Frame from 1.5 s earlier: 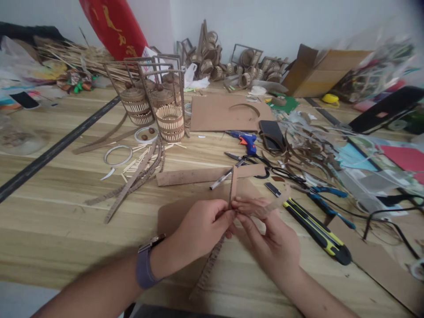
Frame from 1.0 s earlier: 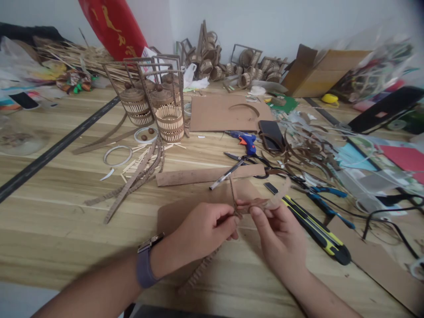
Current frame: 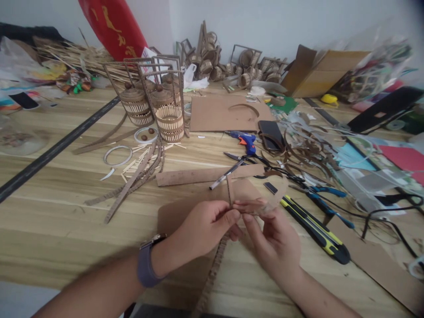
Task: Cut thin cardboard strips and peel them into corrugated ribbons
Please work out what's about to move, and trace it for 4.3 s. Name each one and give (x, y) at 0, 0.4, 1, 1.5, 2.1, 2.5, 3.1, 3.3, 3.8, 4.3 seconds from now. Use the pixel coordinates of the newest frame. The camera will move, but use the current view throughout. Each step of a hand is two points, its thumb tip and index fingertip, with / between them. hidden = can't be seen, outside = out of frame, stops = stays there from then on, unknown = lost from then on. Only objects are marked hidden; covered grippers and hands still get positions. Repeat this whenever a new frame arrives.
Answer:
thin corrugated cardboard strip: (222, 245) (218, 251) (218, 248) (217, 254) (214, 252) (203, 263) (208, 262) (206, 260) (209, 258) (203, 266)
curled brown paper liner: (272, 202) (270, 201) (271, 204) (268, 201) (255, 199) (258, 189) (259, 191) (266, 193) (253, 189) (261, 187)
left hand: (244, 211)/(240, 227) (240, 216)/(239, 232) (246, 213)/(241, 229) (243, 220)/(240, 242) (239, 214)/(239, 233) (237, 220)/(237, 240) (239, 216)/(241, 230) (237, 218)/(240, 237) (241, 212)/(239, 229) (240, 216)/(238, 231)
right hand: (243, 215)/(241, 211) (243, 212)/(241, 212) (245, 215)/(244, 214) (248, 210)/(247, 214) (239, 214)/(238, 217) (249, 206)/(249, 214) (240, 213)/(238, 214) (247, 208)/(243, 207) (238, 216)/(237, 212) (248, 212)/(247, 213)

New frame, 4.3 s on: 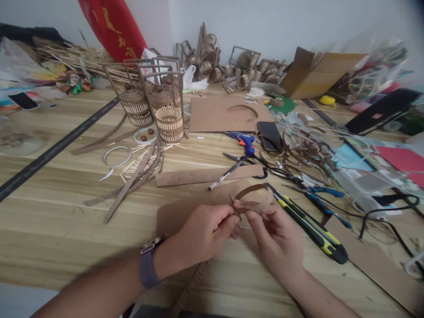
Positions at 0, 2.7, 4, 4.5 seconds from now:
thin corrugated cardboard strip: (202, 266) (210, 183) (215, 182) (229, 188)
curled brown paper liner: (260, 187) (257, 210) (253, 195) (262, 193)
left hand: (239, 216)/(237, 231) (239, 209)/(231, 215) (237, 198)/(231, 207) (233, 216)/(232, 221)
right hand: (246, 212)/(245, 213) (208, 242)/(213, 243) (237, 218)/(231, 217) (244, 213)/(240, 218)

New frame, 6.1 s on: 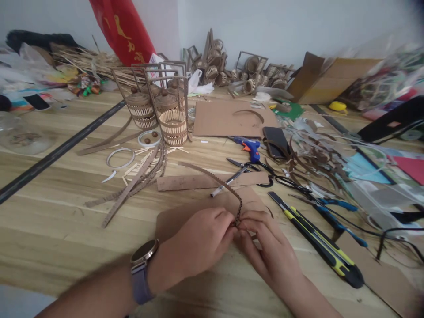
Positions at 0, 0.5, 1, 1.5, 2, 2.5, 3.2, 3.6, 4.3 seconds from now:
thin corrugated cardboard strip: (236, 194) (234, 200) (236, 203) (241, 197) (240, 199) (238, 195) (234, 201) (236, 198) (236, 206)
curled brown paper liner: (268, 209) (257, 210) (257, 210) (264, 209) (266, 210) (259, 207) (262, 205) (263, 208) (263, 213)
left hand: (230, 227)/(230, 234) (226, 231)/(225, 242) (239, 235)/(232, 241) (235, 229)/(237, 242) (234, 231)/(238, 246) (235, 224)/(235, 235) (229, 227)/(220, 240) (236, 224)/(231, 238) (237, 229)/(225, 243)
right hand: (243, 229)/(238, 230) (245, 231)/(241, 236) (251, 233)/(250, 243) (247, 234)/(243, 232) (251, 232)/(247, 237) (251, 232)/(242, 230) (248, 233)/(242, 235) (244, 234)/(241, 229) (248, 232)/(246, 233)

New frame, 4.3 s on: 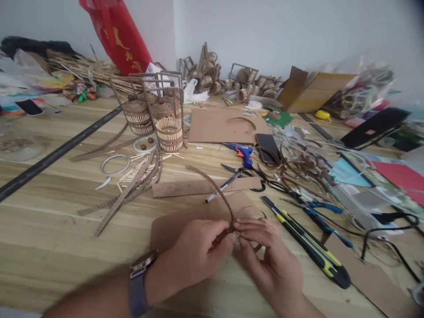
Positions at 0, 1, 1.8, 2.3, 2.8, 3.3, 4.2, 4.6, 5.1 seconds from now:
thin corrugated cardboard strip: (230, 210) (229, 215) (235, 206) (153, 172) hidden hidden hidden hidden hidden
curled brown paper liner: (255, 216) (254, 221) (261, 218) (267, 221) (361, 186) hidden hidden hidden hidden
black and white pen: (223, 186) (223, 186) (223, 186) (223, 186) (223, 186) (223, 186) (252, 197) (289, 224) (261, 242)
long narrow cardboard piece: (207, 186) (207, 186) (207, 186) (207, 186) (207, 186) (207, 186) (216, 186) (221, 208) (213, 216)
wide cardboard piece: (204, 213) (204, 213) (204, 213) (204, 213) (204, 213) (212, 215) (214, 234) stops
left hand: (230, 234)/(219, 248) (229, 239)/(226, 255) (227, 229)/(230, 233) (146, 190)/(152, 191) (162, 218)/(168, 206) (180, 230)/(190, 215) (187, 187)/(190, 187) (185, 191)/(196, 192) (190, 240)/(195, 217)
right hand: (241, 236)/(239, 237) (251, 234)/(248, 237) (273, 221)/(271, 227) (279, 227)/(275, 229) (374, 197)/(376, 194) (263, 195)/(257, 190) (245, 183)/(242, 185) (266, 213)/(262, 204) (245, 241)/(241, 227)

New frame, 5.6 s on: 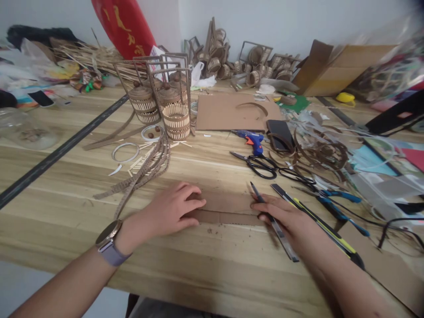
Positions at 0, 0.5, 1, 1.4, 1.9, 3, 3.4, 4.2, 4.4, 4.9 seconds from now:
black and white pen: (274, 222) (273, 222) (278, 225) (288, 227) (289, 228) (284, 222) (288, 224) (290, 225) stops
left hand: (197, 220)/(204, 204) (194, 218)/(205, 205) (195, 219)/(204, 207) (194, 215)/(205, 206) (192, 211)/(200, 207) (206, 213)/(212, 202) (202, 215)/(204, 218) (201, 207)/(212, 212) (195, 202)/(199, 207) (190, 210)/(197, 203)
right hand: (263, 215)/(251, 210) (264, 214)/(252, 211) (265, 216)/(255, 212) (272, 221)/(263, 213) (278, 216)/(264, 214) (276, 222)/(264, 212) (277, 221)/(263, 212) (282, 216)/(267, 211) stops

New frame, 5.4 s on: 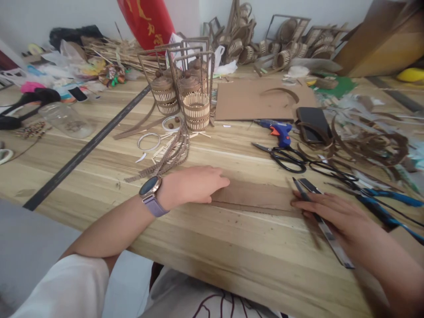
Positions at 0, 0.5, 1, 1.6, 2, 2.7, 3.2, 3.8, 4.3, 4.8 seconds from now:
long narrow cardboard piece: (240, 194) (239, 193) (242, 194) (244, 194) (243, 194) (241, 194) (242, 194) (243, 194) (248, 195) (247, 194)
left hand: (208, 196)/(217, 189) (207, 197)/(218, 190) (208, 196)/(229, 189) (209, 196)/(232, 189) (209, 196)/(231, 189) (208, 196)/(230, 190) (210, 193)/(231, 189) (210, 194)/(230, 189) (215, 190)/(242, 195) (212, 192)/(242, 195)

